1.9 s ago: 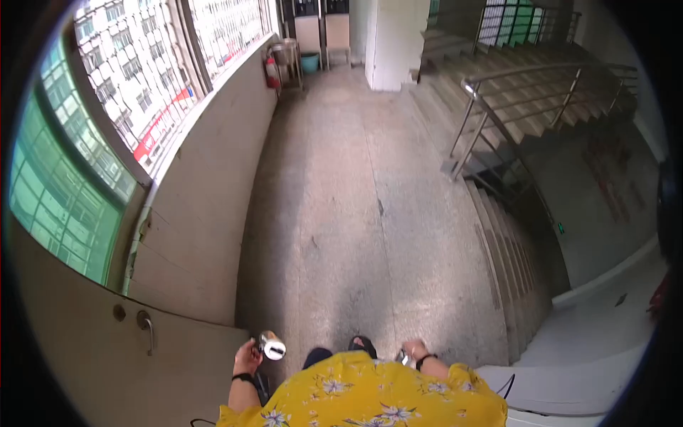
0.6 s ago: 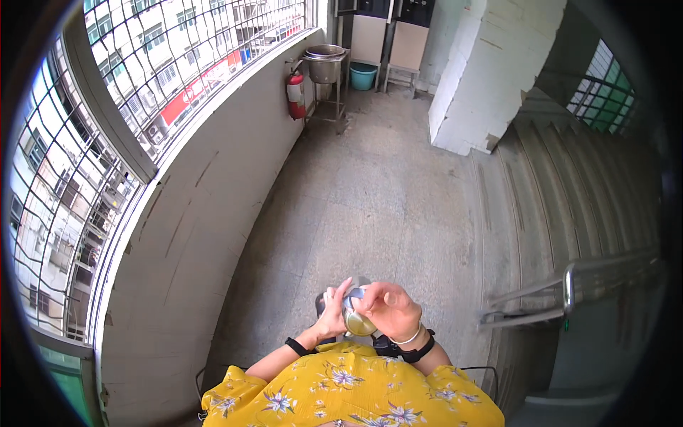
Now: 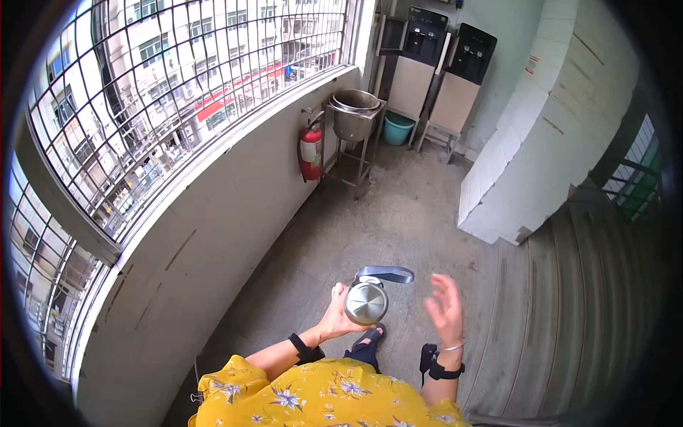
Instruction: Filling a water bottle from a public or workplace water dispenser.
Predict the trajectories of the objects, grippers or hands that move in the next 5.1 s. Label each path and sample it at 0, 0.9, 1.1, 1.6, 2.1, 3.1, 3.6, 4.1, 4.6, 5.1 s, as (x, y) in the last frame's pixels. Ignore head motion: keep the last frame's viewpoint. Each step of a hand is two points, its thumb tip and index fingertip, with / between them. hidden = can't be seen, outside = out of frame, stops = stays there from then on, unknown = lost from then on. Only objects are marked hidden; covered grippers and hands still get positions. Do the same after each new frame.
stainless steel thermos: (366, 301) (381, 106) (370, 78) (326, 55) (313, 64) (318, 59) stops
clear water bottle: (338, 339) (361, 167) (347, 163) (349, 161) (350, 157) (393, 136) (413, 127) (433, 115) (444, 107) (459, 96)
white bottle lid with infuser: (313, 327) (356, 169) (340, 162) (344, 165) (352, 162) (360, 134) (416, 123) (434, 112) (451, 103) (467, 89)
left hand: (371, 329)/(355, 281) (371, 177)/(366, 170) (362, 163)/(357, 162) (347, 163)/(343, 165) (351, 160)/(348, 162) (377, 126)/(377, 124) (414, 128)/(403, 117) (441, 120)/(429, 110) (446, 113)/(446, 102) (462, 101)/(462, 92)
right hand: (424, 304)/(433, 281) (379, 119)/(380, 109) (367, 82)/(371, 72) (322, 54)/(328, 49) (308, 63)/(314, 57) (364, 155)/(354, 141) (417, 124)/(411, 125) (446, 117)/(444, 122) (449, 99)/(452, 97) (464, 89)/(467, 86)

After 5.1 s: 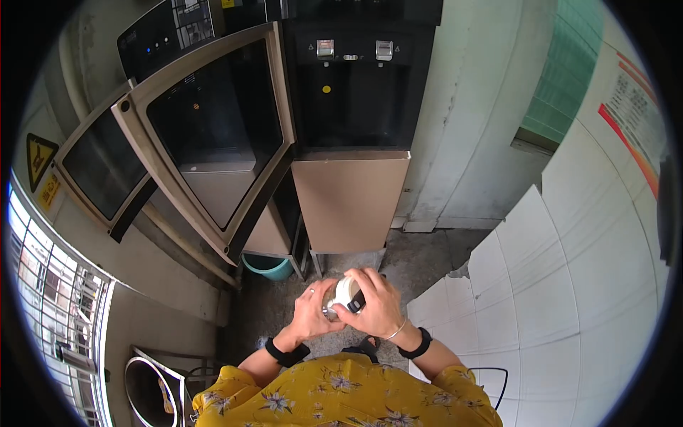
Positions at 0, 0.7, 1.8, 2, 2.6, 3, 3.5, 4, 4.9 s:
clear water bottle: (332, 303) (337, 245) (298, 255) (318, 251) (357, 222) (360, 206) (351, 184) (344, 221) (277, 407)
white bottle lid with infuser: (350, 296) (356, 230) (292, 240) (325, 231) (413, 188) (415, 175) (434, 168) (429, 172) (377, 230)
left hand: (345, 320)/(337, 282) (354, 268)/(342, 225) (314, 262)/(276, 242) (333, 266)/(306, 231) (371, 247)/(347, 205) (369, 230)/(352, 190) (364, 204)/(339, 169) (360, 239)/(328, 209) (303, 404)/(272, 407)
right hand: (336, 308)/(349, 272) (359, 252)/(338, 189) (306, 248)/(269, 230) (346, 244)/(314, 236) (424, 214)/(410, 165) (423, 197)/(415, 154) (443, 176)/(441, 152) (441, 177)/(430, 154) (396, 232)/(364, 211)

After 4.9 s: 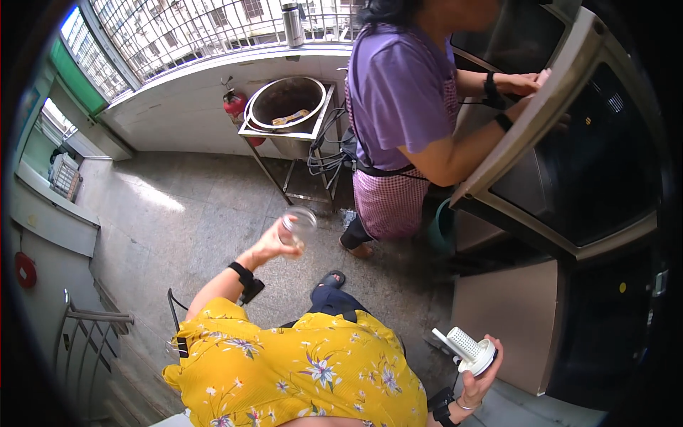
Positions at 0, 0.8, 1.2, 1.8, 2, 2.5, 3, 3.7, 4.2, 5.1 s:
clear water bottle: (296, 227) (248, 81) (249, 92) (392, 265) (516, 301) (594, 286) (600, 291) stops
white bottle lid with infuser: (474, 354) (412, 307) (410, 309) (476, 376) (486, 396) (476, 412) (477, 413) (473, 417) (484, 409) (476, 412)
left hand: (297, 252)/(296, 220) (248, 85)/(258, 72) (243, 94)/(250, 82) (361, 280)/(397, 252) (489, 331)/(520, 281) (579, 314)/(595, 272) (585, 291)/(612, 259) (627, 266)/(655, 273) (630, 259)/(657, 271) unknown
right hand: (467, 375)/(496, 340) (399, 319)/(437, 297) (397, 324)/(435, 297) (458, 390)/(496, 366) (468, 409)/(504, 388) (461, 417)/(492, 412) (462, 419)/(492, 411) (460, 425)/(488, 416) (471, 418)/(497, 407) (462, 421)/(490, 410)

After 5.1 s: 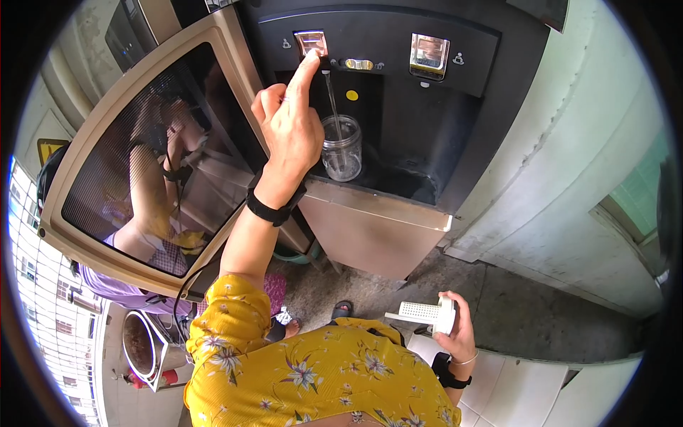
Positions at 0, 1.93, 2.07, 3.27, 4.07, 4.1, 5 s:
clear water bottle: (340, 148) (193, 362) (181, 373) (122, 362) (152, 370) (157, 372) (317, 173)
white bottle lid with infuser: (438, 315) (330, 354) (298, 363) (241, 387) (246, 385) (250, 384) (395, 369)
left hand: (295, 112)/(314, 59) (210, 367)/(188, 347) (194, 378)/(178, 362) (127, 362)/(117, 350) (158, 373)/(151, 358) (163, 376)/(156, 359) (355, 179)/(317, 144)
right hand: (435, 337)/(449, 293) (336, 372)/(335, 323) (302, 381)/(300, 333) (243, 404)/(242, 363) (250, 404)/(246, 366) (253, 403)/(250, 366) (386, 384)/(409, 354)

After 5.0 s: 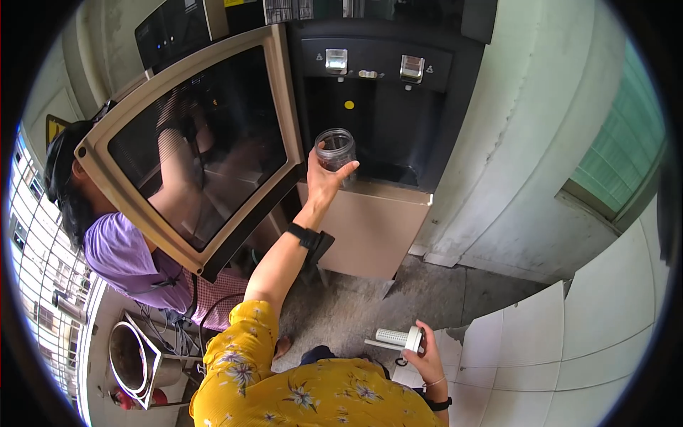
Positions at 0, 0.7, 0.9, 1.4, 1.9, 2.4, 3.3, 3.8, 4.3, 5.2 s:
clear water bottle: (337, 156) (351, 143) stops
white bottle lid with infuser: (407, 339) (408, 316) (406, 317) (410, 321) (407, 316) (414, 313) (407, 304) (403, 304) (408, 307) (407, 308)
left hand: (361, 167)/(326, 145) (367, 161)/(330, 133) (365, 160)/(325, 130) (359, 158)/(322, 132) (340, 107)/(343, 63) (336, 112)/(344, 73) (329, 97)/(347, 69) stops
right hand: (401, 354)/(416, 323) (402, 329)/(418, 300) (401, 330)/(417, 300) (405, 334)/(420, 305) (403, 330)/(415, 299) (411, 326)/(423, 297) (405, 319)/(414, 290) stops

